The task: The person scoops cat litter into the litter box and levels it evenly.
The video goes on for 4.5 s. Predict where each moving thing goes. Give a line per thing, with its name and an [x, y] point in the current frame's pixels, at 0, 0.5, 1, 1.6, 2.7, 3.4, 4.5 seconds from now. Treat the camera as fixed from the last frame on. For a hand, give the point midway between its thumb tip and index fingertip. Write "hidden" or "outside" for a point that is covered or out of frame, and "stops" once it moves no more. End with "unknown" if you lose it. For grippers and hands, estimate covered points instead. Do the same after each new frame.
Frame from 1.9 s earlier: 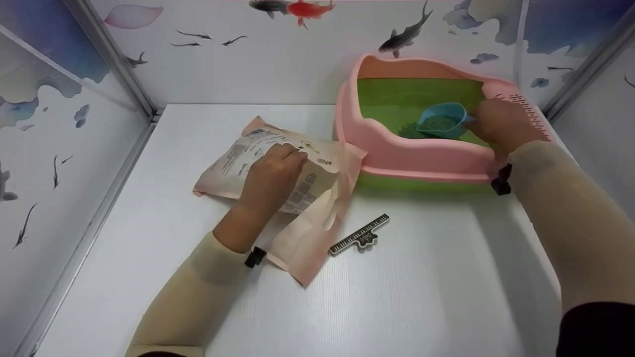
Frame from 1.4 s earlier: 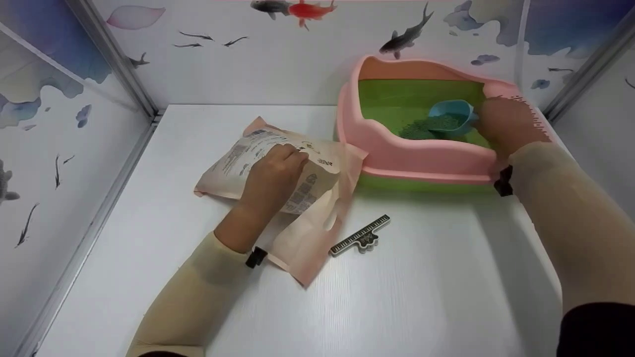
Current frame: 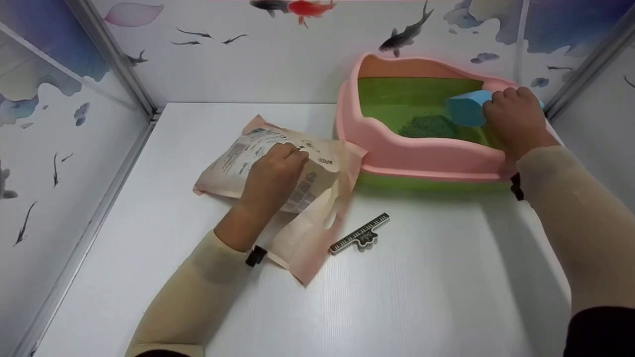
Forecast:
blue plastic scoop: [472, 108] [475, 102] [468, 96] [449, 97] [356, 190] [326, 190] [311, 189]
right hand: [498, 121] [502, 120] [488, 114] [471, 120] [385, 198] [356, 200] [338, 188]

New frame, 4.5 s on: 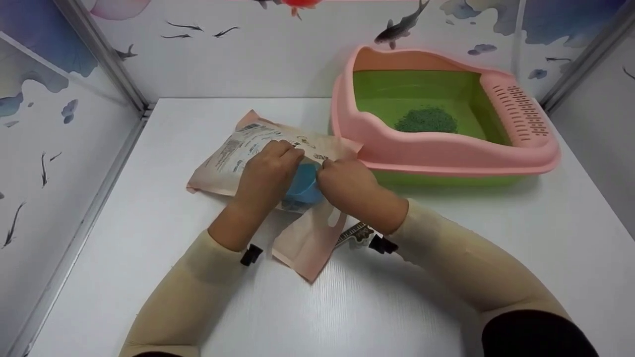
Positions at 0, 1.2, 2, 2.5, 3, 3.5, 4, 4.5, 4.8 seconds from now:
piano-key patterned bag clip: [355, 233] [336, 241] hidden hidden [335, 247] [346, 252] [356, 244] [361, 234] [361, 234]
right hand: [333, 185] [306, 172] unknown

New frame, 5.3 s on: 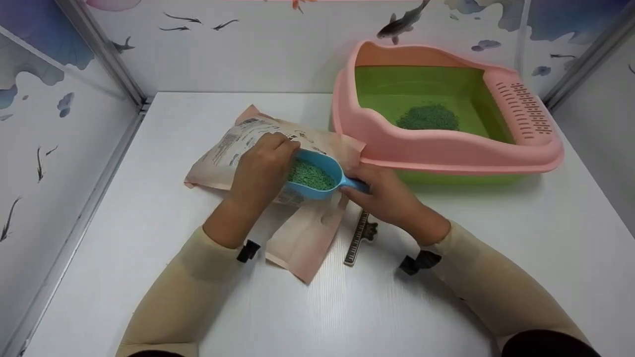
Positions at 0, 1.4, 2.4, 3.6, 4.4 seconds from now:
blue plastic scoop: [321, 176] [430, 116] [460, 111] [452, 122] [453, 123]
right hand: [343, 187] [457, 137] [487, 119] [473, 128] [474, 131]

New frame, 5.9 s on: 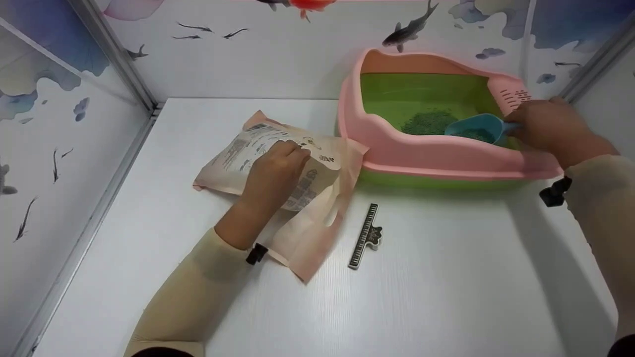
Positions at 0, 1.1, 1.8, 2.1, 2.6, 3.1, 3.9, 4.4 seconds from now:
blue plastic scoop: [481, 129] [490, 113] [474, 104] [472, 99] [459, 107] [413, 146] [400, 192] [422, 200]
right hand: [506, 132] [523, 123] [505, 117] [501, 117] [484, 131] [443, 158] [428, 196] [450, 207]

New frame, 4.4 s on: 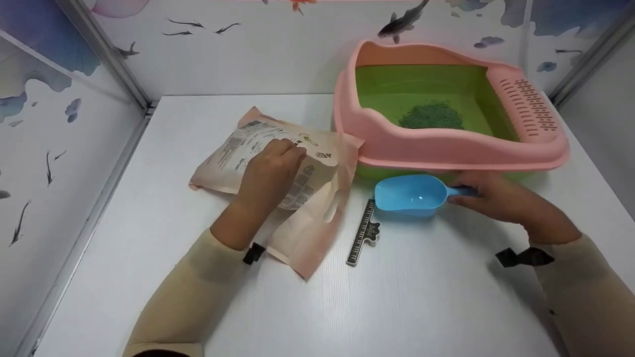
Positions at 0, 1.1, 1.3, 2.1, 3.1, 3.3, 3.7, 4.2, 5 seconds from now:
blue plastic scoop: [420, 194] [429, 197] [427, 197] [394, 200] stops
left hand: [307, 154] [308, 153] [309, 154] [308, 153] [305, 152] [306, 153] [307, 157] [301, 187] [266, 204]
right hand: [449, 201] [451, 204] [449, 205] [444, 186] [347, 157] [345, 159] [344, 156] [342, 150] [341, 144]

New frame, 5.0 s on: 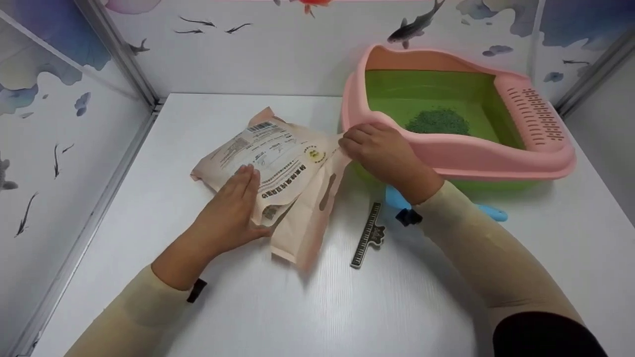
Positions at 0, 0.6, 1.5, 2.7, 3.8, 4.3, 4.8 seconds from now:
pink cat litter bag: [278, 174] [277, 173] [275, 171] [263, 157] [257, 163] stops
left hand: [272, 204] [260, 199] [261, 219] [251, 191] [241, 195] [241, 192] [203, 154]
right hand: [349, 146] [349, 145] [351, 145] [314, 164] [316, 157] stops

